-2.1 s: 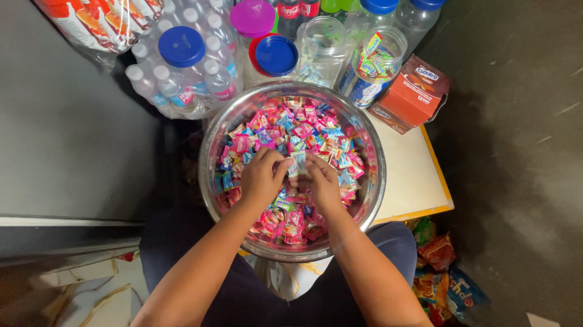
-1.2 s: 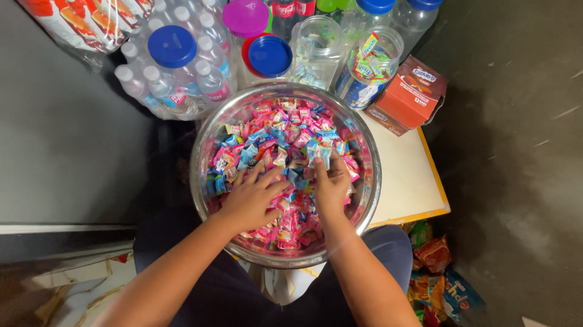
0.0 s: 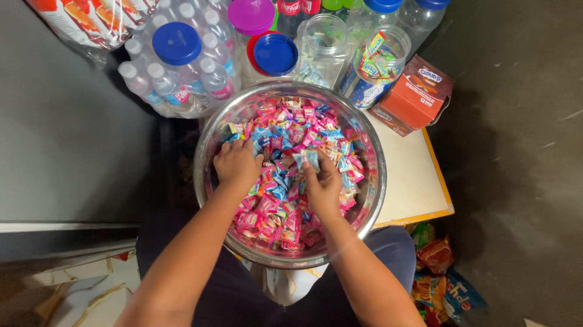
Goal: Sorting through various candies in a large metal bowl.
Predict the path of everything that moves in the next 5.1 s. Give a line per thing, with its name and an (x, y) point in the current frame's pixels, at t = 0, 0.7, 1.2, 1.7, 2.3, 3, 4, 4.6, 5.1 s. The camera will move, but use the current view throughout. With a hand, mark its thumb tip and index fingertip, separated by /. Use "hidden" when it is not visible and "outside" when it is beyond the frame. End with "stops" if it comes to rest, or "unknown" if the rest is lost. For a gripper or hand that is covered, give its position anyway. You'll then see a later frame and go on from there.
bunch of white and pale blue wrapped candies: (307, 160) (308, 163) (313, 162) (317, 161) (322, 161) (322, 160) (363, 159) (370, 157) (355, 157)
left hand: (257, 156)/(249, 145) (290, 159)/(288, 156) (249, 148)/(234, 128) (272, 134)/(267, 114) (267, 171)/(267, 154) (259, 150)/(256, 150) (278, 181)/(286, 155) (331, 207)/(335, 192) (274, 166)/(270, 143)
right hand: (308, 162)/(313, 149) (306, 165)/(304, 156) (315, 162)/(312, 154) (319, 163)/(319, 146) (321, 162)/(322, 148) (321, 162)/(321, 147) (365, 161)/(366, 147) (374, 158)/(376, 143) (359, 158)/(361, 143)

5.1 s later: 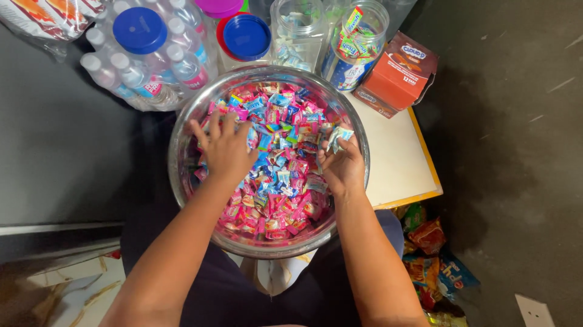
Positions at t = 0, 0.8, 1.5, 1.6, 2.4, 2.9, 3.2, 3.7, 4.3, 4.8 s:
bunch of white and pale blue wrapped candies: (338, 138) (325, 137) (325, 137) (316, 140) (309, 57) outside hidden hidden hidden hidden
left hand: (256, 152)/(250, 129) (267, 150)/(260, 145) (284, 146)/(279, 142) (284, 147)/(281, 143) (297, 60)/(295, 47) (301, 1)/outside outside (267, 83)/(262, 85) (227, 116)/(225, 114) (272, 138)/(274, 129)
right hand: (342, 139)/(344, 124) (325, 140)/(327, 124) (324, 140)/(327, 124) (316, 141)/(318, 127) (315, 67)/(317, 51) outside outside (304, 57)/(301, 53) (262, 178)/(255, 164) (308, 149)/(326, 120)

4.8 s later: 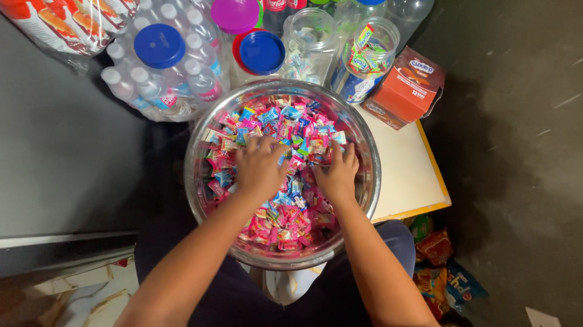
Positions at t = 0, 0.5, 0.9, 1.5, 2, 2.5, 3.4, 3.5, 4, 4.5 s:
bunch of white and pale blue wrapped candies: hidden hidden hidden (286, 143) (289, 155) (292, 170) (297, 164) (298, 159) (306, 117) (316, 18)
left hand: (282, 160)/(284, 151) (299, 193)/(285, 141) (257, 164)/(244, 133) (266, 183)/(263, 173) (263, 173)/(258, 164) (290, 157)/(284, 144) (272, 137)/(267, 125) (286, 148)/(283, 137) (306, 116)/(304, 107) (311, 16)/(305, 9)
right hand: (316, 168)/(334, 140) (302, 169)/(320, 143) (289, 179)/(276, 141) (287, 156)/(287, 144) (313, 154)/(324, 160) (299, 161)/(294, 149) (294, 163)/(294, 159) (300, 158)/(301, 155) (321, 111)/(315, 103) (321, 29)/(324, 11)

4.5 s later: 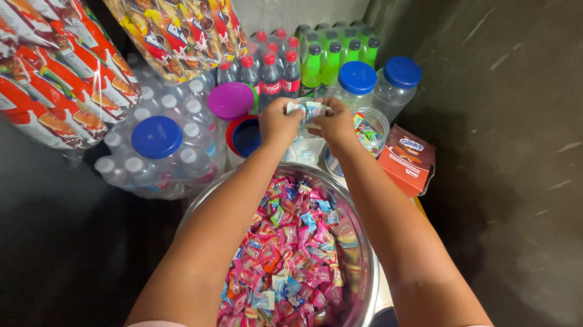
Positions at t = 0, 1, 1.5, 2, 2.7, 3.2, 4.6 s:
bunch of white and pale blue wrapped candies: hidden hidden (278, 287) (302, 260) (333, 248) (330, 252) (317, 247)
left hand: (302, 110)/(296, 103) (280, 229)/(279, 229) (269, 303)/(267, 294) (300, 255)/(299, 248) (291, 246)/(289, 239) (300, 228)/(304, 222) (312, 236)/(311, 237)
right hand: (312, 119)/(314, 103) (293, 234)/(288, 226) (285, 281)/(286, 272) (311, 248)/(301, 245) (337, 235)/(333, 231) (335, 235)/(332, 232) (323, 234)/(318, 233)

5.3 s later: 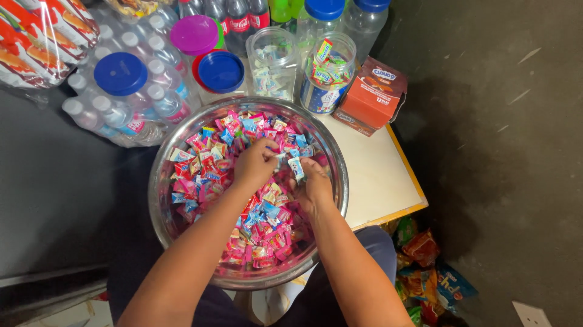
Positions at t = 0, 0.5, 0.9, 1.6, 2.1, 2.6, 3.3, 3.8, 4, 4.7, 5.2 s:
bunch of white and pale blue wrapped candies: (296, 168) (284, 137) (287, 42) hidden hidden hidden hidden hidden hidden hidden hidden
bunch of white and pale blue wrapped candies: hidden hidden hidden hidden hidden (296, 157) (280, 165) (280, 164) (280, 164) (280, 163) (306, 162)
left hand: (275, 158)/(275, 149) (280, 129)/(280, 121) (278, 34)/(277, 25) (263, 56)/(265, 53) (272, 174)/(271, 167) (230, 186)/(232, 174) (256, 158)/(246, 161) (263, 166)/(260, 163) (255, 160)/(255, 156) (279, 153)/(274, 153) (274, 170)/(272, 145)
right hand: (304, 159)/(300, 159) (298, 131)/(293, 125) (296, 27)/(290, 24) (304, 40)/(299, 30) (300, 160)/(298, 142) (290, 165)/(299, 146) (284, 164)/(275, 150) (278, 183)/(270, 158) (284, 179)/(282, 167) (286, 149)/(278, 138) (306, 145)/(304, 140)

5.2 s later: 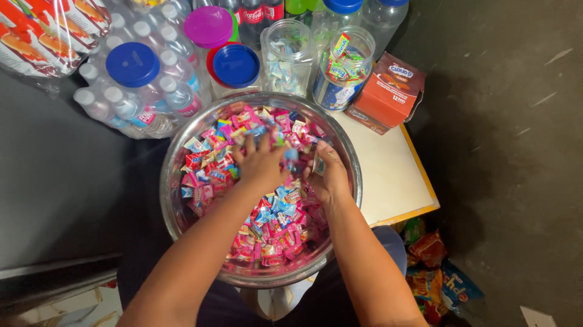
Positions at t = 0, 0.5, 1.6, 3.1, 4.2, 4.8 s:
bunch of white and pale blue wrapped candies: (319, 165) (311, 171) (314, 166) hidden (303, 160) (305, 169)
left hand: (286, 172)/(286, 146) (266, 159)/(265, 159) (245, 120)/(243, 103) (245, 193)/(253, 190) (228, 153)/(228, 151) (249, 147)/(240, 138)
right hand: (320, 148)/(318, 143) (306, 156)/(307, 146) (316, 152)/(317, 142) (275, 193)/(262, 179) (309, 152)/(304, 149) (301, 161)/(299, 145)

